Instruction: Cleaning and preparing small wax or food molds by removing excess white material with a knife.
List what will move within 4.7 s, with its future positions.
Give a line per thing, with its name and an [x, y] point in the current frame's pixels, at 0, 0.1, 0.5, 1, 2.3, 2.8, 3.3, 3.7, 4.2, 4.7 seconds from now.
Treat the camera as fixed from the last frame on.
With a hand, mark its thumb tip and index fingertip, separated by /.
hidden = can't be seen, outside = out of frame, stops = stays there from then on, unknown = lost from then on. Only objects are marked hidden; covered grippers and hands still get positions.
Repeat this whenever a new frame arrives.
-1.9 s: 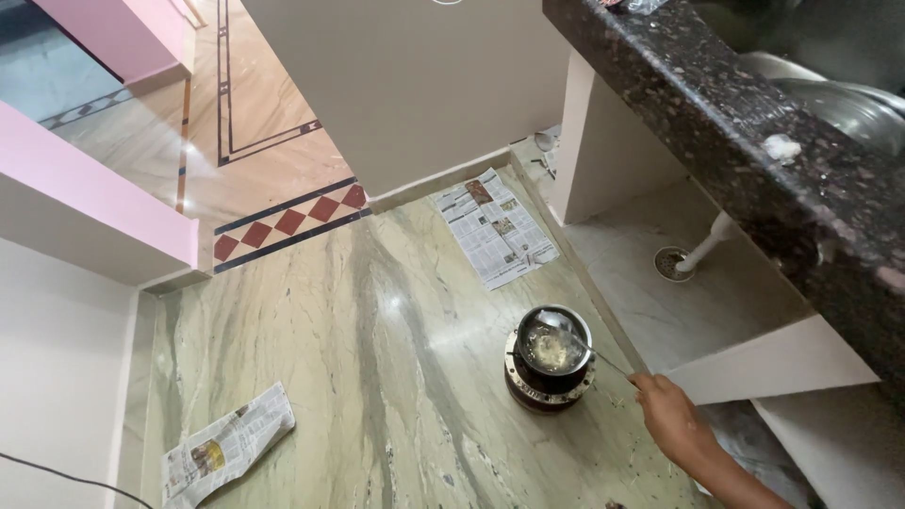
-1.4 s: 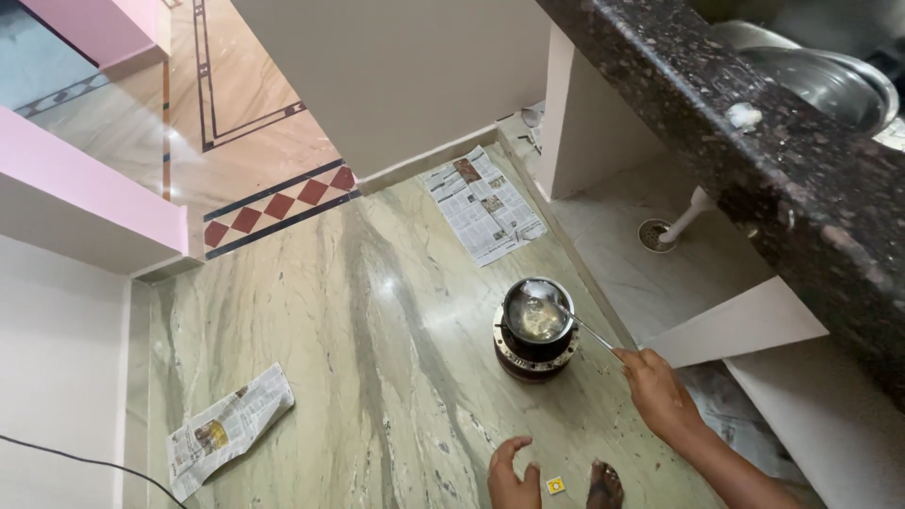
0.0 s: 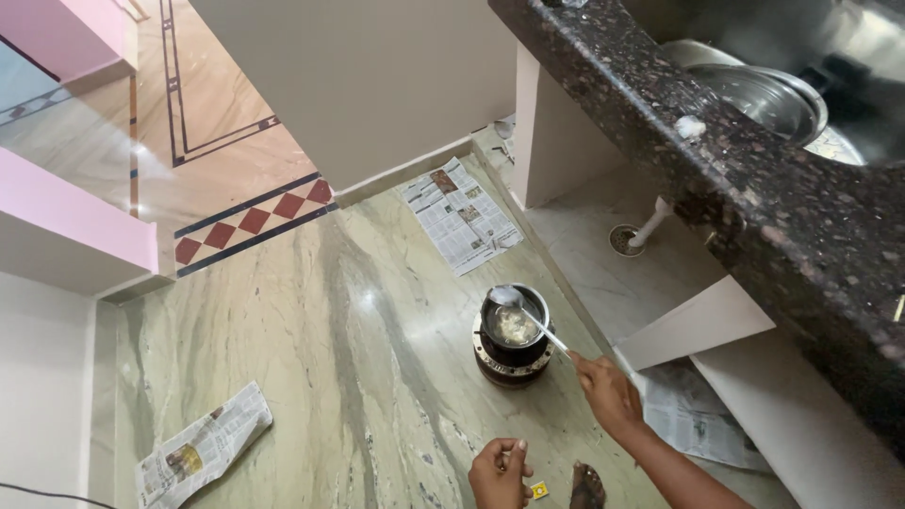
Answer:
long steel ladle: [540, 328] [533, 321] [534, 325] [538, 320] outside outside outside outside stops
left hand: [523, 444]/[523, 447] [521, 448]/[521, 450] [522, 459]/[525, 453] [516, 464]/[516, 458] unknown
right hand: [583, 375]/[571, 352] [576, 376]/[565, 353] [569, 371]/[562, 351] [566, 365]/[564, 351] outside outside outside outside outside outside

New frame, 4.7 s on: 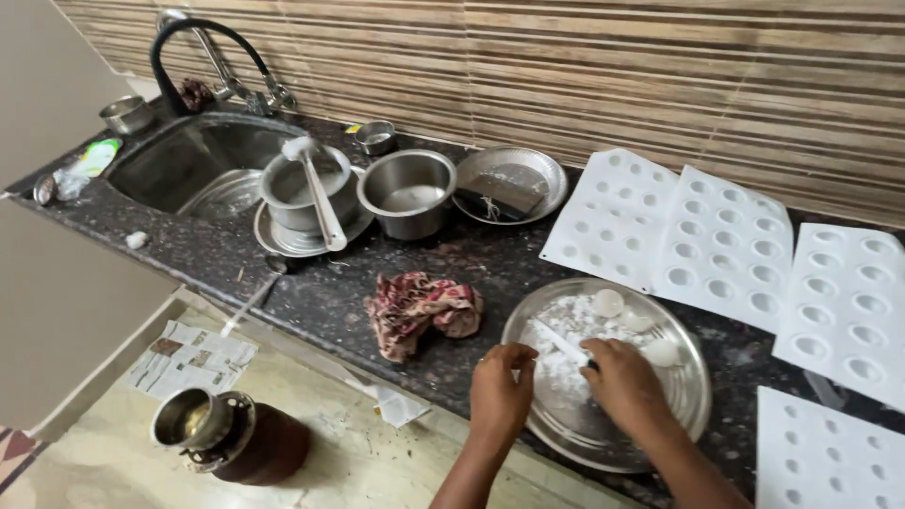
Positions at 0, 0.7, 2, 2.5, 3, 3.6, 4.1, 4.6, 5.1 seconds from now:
blue-handled knife: [583, 358] [593, 328] [565, 324] [570, 315] [563, 328] [562, 323] [562, 316] [573, 321] [579, 314]
left hand: [528, 360]/[530, 354] [546, 335]/[541, 324] [555, 329]/[565, 322] [559, 322]/[564, 326] [560, 332]/[567, 325] [560, 333]/[568, 325] [556, 323]/[561, 325] [563, 317]/[569, 316] [551, 314]/[560, 316]
right hand: [583, 373]/[587, 349] [573, 329]/[597, 316] [554, 338]/[579, 342] [557, 338]/[592, 334] [553, 342]/[572, 337] [554, 341]/[587, 339] [554, 339]/[591, 334] [565, 335]/[592, 334] [564, 337]/[590, 333]

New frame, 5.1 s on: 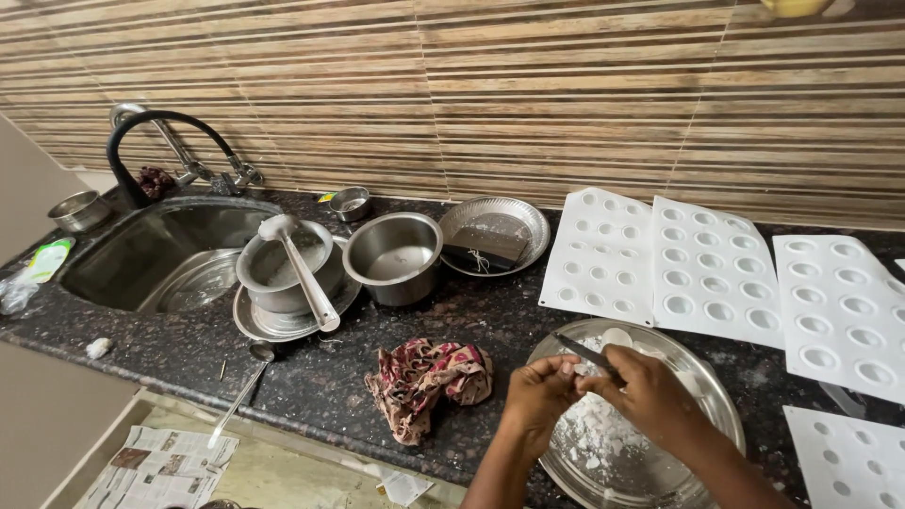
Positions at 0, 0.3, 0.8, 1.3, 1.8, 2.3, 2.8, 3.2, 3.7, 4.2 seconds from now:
blue-handled knife: [601, 362] [598, 365] [598, 376] [589, 365] [581, 357] [494, 357] [457, 339] [442, 330] [437, 320] [432, 308]
left hand: [567, 362]/[576, 363] [578, 363]/[585, 370] [585, 380]/[586, 382] [568, 370]/[570, 379] [539, 367]/[543, 359] [480, 369]/[472, 348] [452, 355]/[448, 339] [411, 347]/[407, 334] [355, 366]/[353, 352] [387, 349]/[389, 338]
right hand: [584, 386]/[609, 377] [586, 382]/[611, 380] [584, 393]/[604, 393] [586, 387]/[606, 382] [575, 375]/[595, 381] [481, 373]/[491, 371] [455, 354]/[468, 365] [453, 342]/[465, 353] unknown

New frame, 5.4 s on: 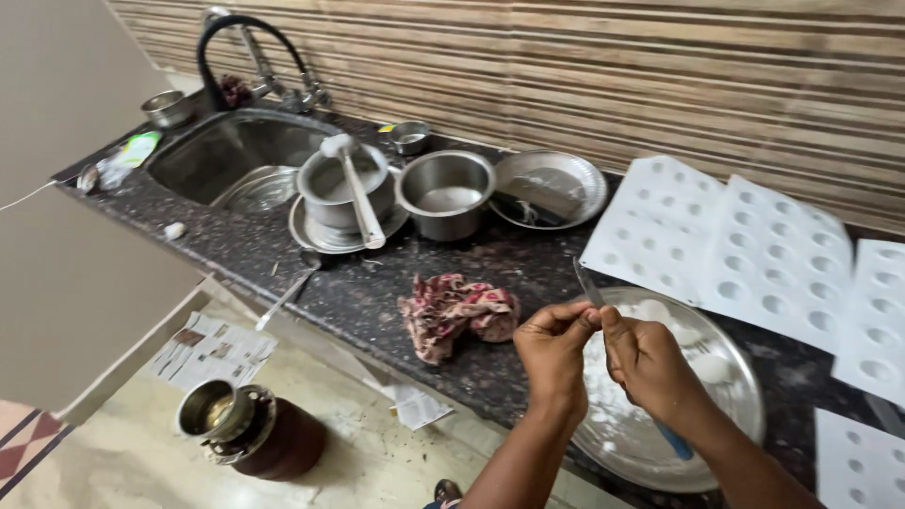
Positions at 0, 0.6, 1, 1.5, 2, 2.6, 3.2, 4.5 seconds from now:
blue-handled knife: [611, 322] [553, 305] [521, 295] [313, 388] [280, 404] [256, 375] [555, 331] [644, 336]
left hand: [594, 309]/[589, 306] [615, 340]/[610, 328] [484, 354]/[477, 345] [331, 432]/[328, 406] [291, 428]/[297, 410] [280, 407]/[286, 388] [426, 397]/[432, 384] [627, 340]/[633, 340]
right hand: [608, 312]/[618, 364] [634, 335]/[639, 323] [529, 316]/[531, 308] [302, 381]/[319, 373] [274, 411]/[287, 398] [243, 385]/[264, 376] [554, 349]/[551, 356] [632, 347]/[646, 362]

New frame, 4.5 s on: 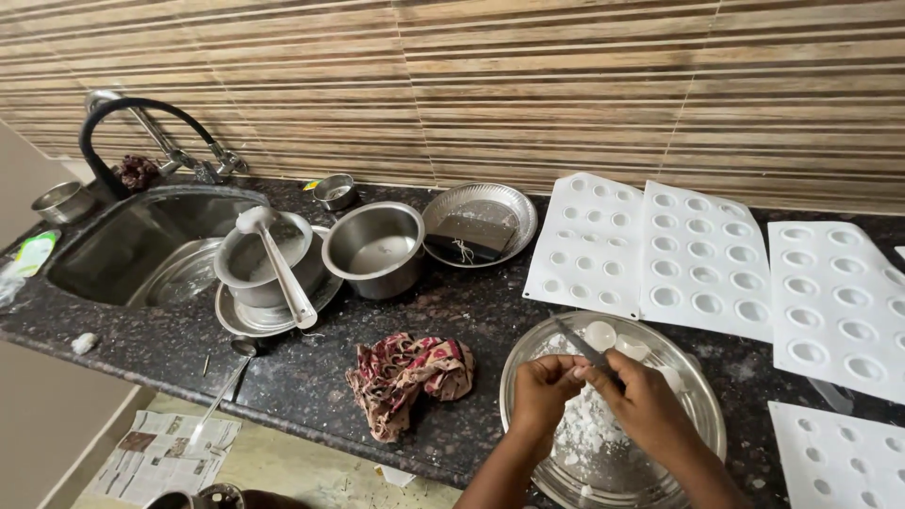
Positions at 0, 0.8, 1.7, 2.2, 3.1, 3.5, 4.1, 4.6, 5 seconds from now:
blue-handled knife: [597, 359] [597, 363] [615, 385] [600, 381] [573, 380] [575, 385] [607, 383] [596, 376] [576, 378]
left hand: [582, 367]/[587, 366] [586, 368]/[581, 354] [560, 382]/[559, 376] [561, 407]/[563, 403] [567, 390]/[567, 392] [567, 400]/[569, 401] [545, 399]/[554, 397] [549, 400]/[556, 402] [563, 390]/[565, 390]
right hand: [587, 373]/[604, 385] [593, 375]/[599, 385] [603, 408]/[620, 403] [606, 399]/[615, 408] [567, 405]/[588, 412] [572, 409]/[585, 413] [593, 400]/[623, 407] [592, 393]/[614, 410] [570, 399]/[586, 406]

